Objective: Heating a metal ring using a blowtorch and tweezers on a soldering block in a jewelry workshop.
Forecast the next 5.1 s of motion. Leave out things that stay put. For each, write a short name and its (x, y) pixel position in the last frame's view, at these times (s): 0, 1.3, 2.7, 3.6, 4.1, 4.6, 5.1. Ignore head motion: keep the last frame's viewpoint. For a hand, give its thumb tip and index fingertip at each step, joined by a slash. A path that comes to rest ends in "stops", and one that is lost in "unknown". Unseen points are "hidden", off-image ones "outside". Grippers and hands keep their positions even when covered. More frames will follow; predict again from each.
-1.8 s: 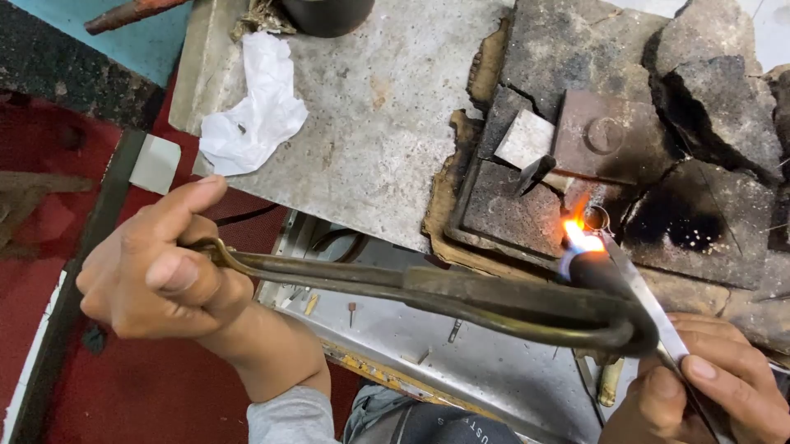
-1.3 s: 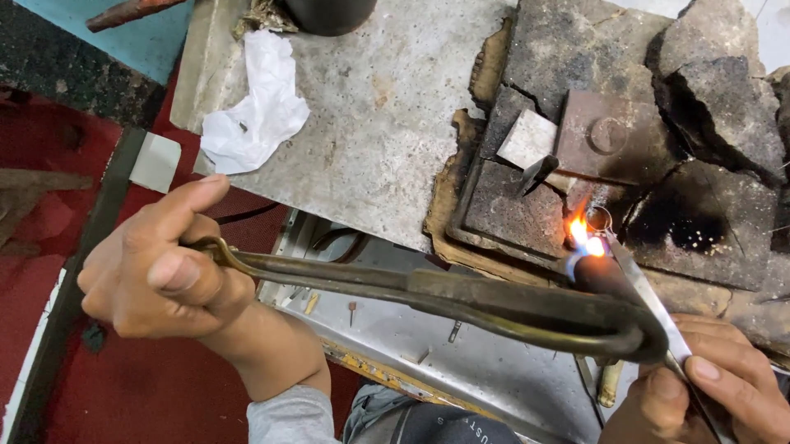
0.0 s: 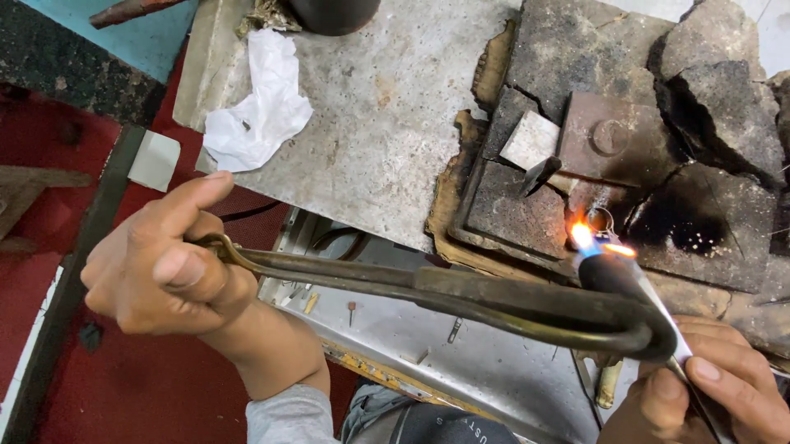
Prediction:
brass blowtorch: (453, 292) (455, 290) (448, 287) (453, 281) stops

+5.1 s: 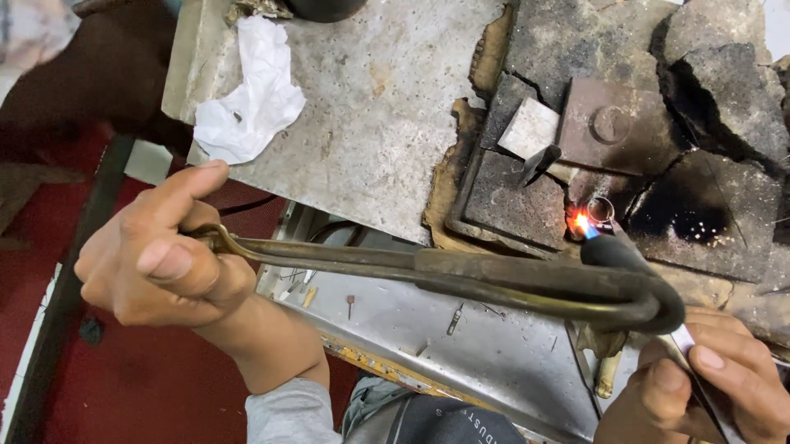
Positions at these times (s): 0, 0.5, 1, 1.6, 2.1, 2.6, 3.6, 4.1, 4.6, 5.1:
brass blowtorch: (453, 270) (455, 273) (455, 272) (441, 280) (425, 290) (419, 295) (416, 307) (378, 341) (442, 301) (473, 313)
long steel tweezers: (678, 334) (676, 336) (679, 338) (699, 336) (699, 339) (698, 339) (717, 338) (752, 302) outside outside
left hand: (140, 245)/(206, 170) (140, 249)/(207, 171) (142, 247)/(209, 168) (128, 249)/(201, 173) (124, 253)/(196, 175) (122, 259)/(191, 177) (128, 265)/(189, 180) (80, 270)/(173, 179) (225, 241)/(260, 169) (266, 240)/(290, 172)
right hand: (674, 358)/(710, 361) (669, 361)/(712, 357) (681, 357)/(714, 365) (716, 377)/(716, 366) (726, 387)/(657, 361) (722, 386)/(700, 358) (742, 405)/(765, 367) outside/(737, 357) outside outside

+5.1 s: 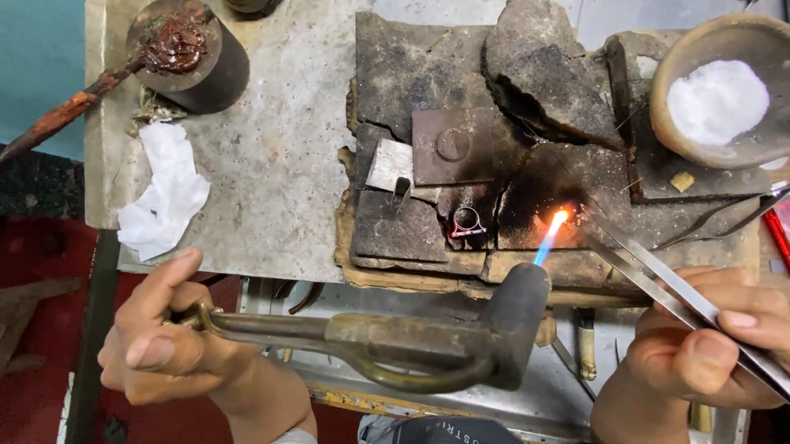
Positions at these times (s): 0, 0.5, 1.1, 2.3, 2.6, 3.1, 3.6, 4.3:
brass blowtorch: (377, 340) (389, 336) (368, 340) (395, 339) (392, 337) (394, 339) (311, 414) (408, 319)
long steel tweezers: (685, 302) (666, 287) (680, 295) (681, 289) (676, 288) (676, 285) (662, 296) (675, 284)
left hand: (126, 336)/(184, 258) (120, 339)/(184, 258) (113, 336)/(174, 259) (120, 340)/(184, 259) (123, 334)/(184, 255) (116, 343)/(179, 256) outside/(77, 300) (141, 328)/(196, 255)
right hand: (727, 336)/(732, 321) (721, 341)/(724, 316) (728, 336)/(732, 316) (719, 326)/(728, 305) (718, 327)/(727, 310) (723, 329)/(732, 310) (705, 339)/(723, 314) (726, 325)/(733, 303)

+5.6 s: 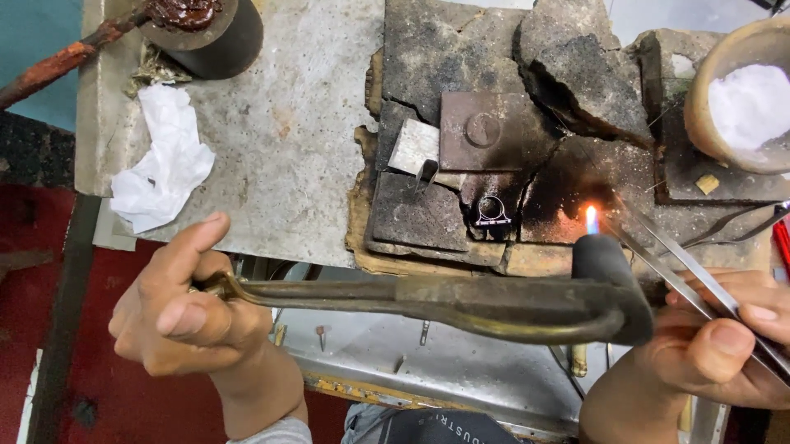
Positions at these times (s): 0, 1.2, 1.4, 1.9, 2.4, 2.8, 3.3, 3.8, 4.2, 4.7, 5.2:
brass blowtorch: (434, 300) (437, 293) (443, 295) (444, 293) (450, 274) (457, 277) (465, 282) (469, 284) (468, 283) (464, 283) (426, 291)
left hand: (161, 303)/(210, 225) (159, 299)/(211, 227) (163, 300)/(216, 222) (166, 300)/(216, 225) (174, 292)/(227, 220) (185, 293)/(229, 218) (184, 294)/(231, 220) (185, 294)/(232, 220) (183, 293)/(231, 220) (176, 292)/(231, 220) (137, 308)/(196, 228)
right hand: (739, 325)/(749, 313) (748, 329)/(754, 312) (744, 325)/(752, 306) (749, 331)/(753, 311) (742, 328)/(750, 310) (747, 328)/(747, 311) (745, 329)/(752, 311) (756, 335)/(755, 320) (752, 328)/(747, 318) (753, 333)/(752, 317) (744, 328)/(752, 309)

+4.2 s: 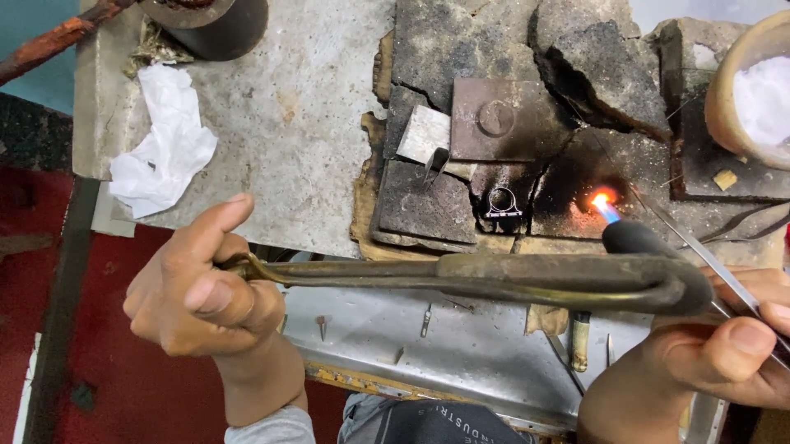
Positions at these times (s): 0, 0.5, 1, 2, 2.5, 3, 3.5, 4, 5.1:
brass blowtorch: (478, 276) (474, 276) (434, 283) (457, 282) (452, 279) (450, 274) (450, 274) (441, 276) (449, 277)
left hand: (186, 280)/(235, 206) (178, 279)/(234, 206) (137, 294)/(198, 213) (164, 284)/(224, 210) (167, 281)/(221, 205) (170, 281)/(224, 206) (169, 280)/(221, 207) (153, 282)/(212, 209) (161, 285)/(216, 207)
right hand: (765, 328)/(758, 317) (766, 333)/(764, 317) (757, 327)/(764, 308) (764, 329)/(754, 317) (762, 326)/(760, 313) (755, 327)/(761, 310) (752, 330)/(761, 307) (751, 326)/(762, 307) (748, 325)/(759, 306)

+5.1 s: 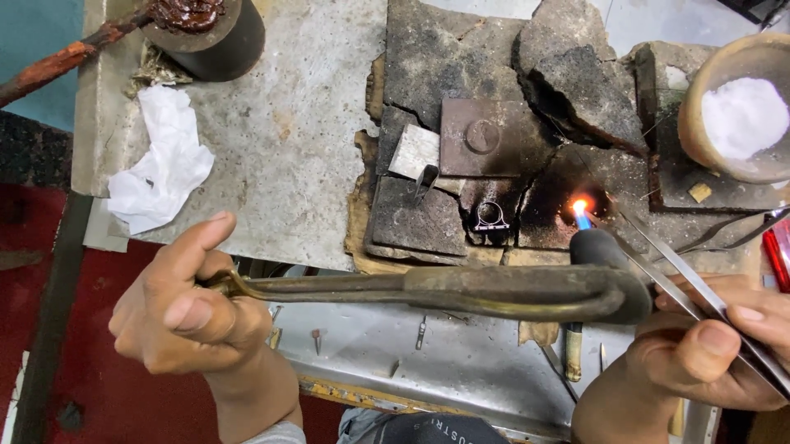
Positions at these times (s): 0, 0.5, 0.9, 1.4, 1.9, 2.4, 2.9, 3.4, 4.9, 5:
brass blowtorch: (441, 289) (443, 288) (441, 288) (443, 292) (440, 294) (438, 296) (393, 285) (383, 290) (412, 314) (416, 314)
long steel tweezers: (694, 296) (693, 294) (697, 296) (703, 299) (705, 304) (702, 302) (688, 298) (703, 309) (691, 299) (692, 294)
left hand: (163, 299)/(214, 223) (163, 299)/(217, 224) (160, 298)/(218, 224) (162, 299)/(220, 223) (157, 296)/(216, 224) (158, 299)/(216, 225) (115, 300)/(183, 225) (113, 298)/(183, 227) (161, 278)/(219, 219) (163, 276)/(220, 218)
right hand: (727, 332)/(737, 313) (728, 329)/(740, 317) (733, 329)/(746, 317) (739, 334)/(748, 317) (735, 334)/(744, 321) (740, 336)/(747, 318) (723, 333)/(739, 321) (745, 346)/(762, 314) (760, 332)/(701, 342) (769, 331)/(730, 326)

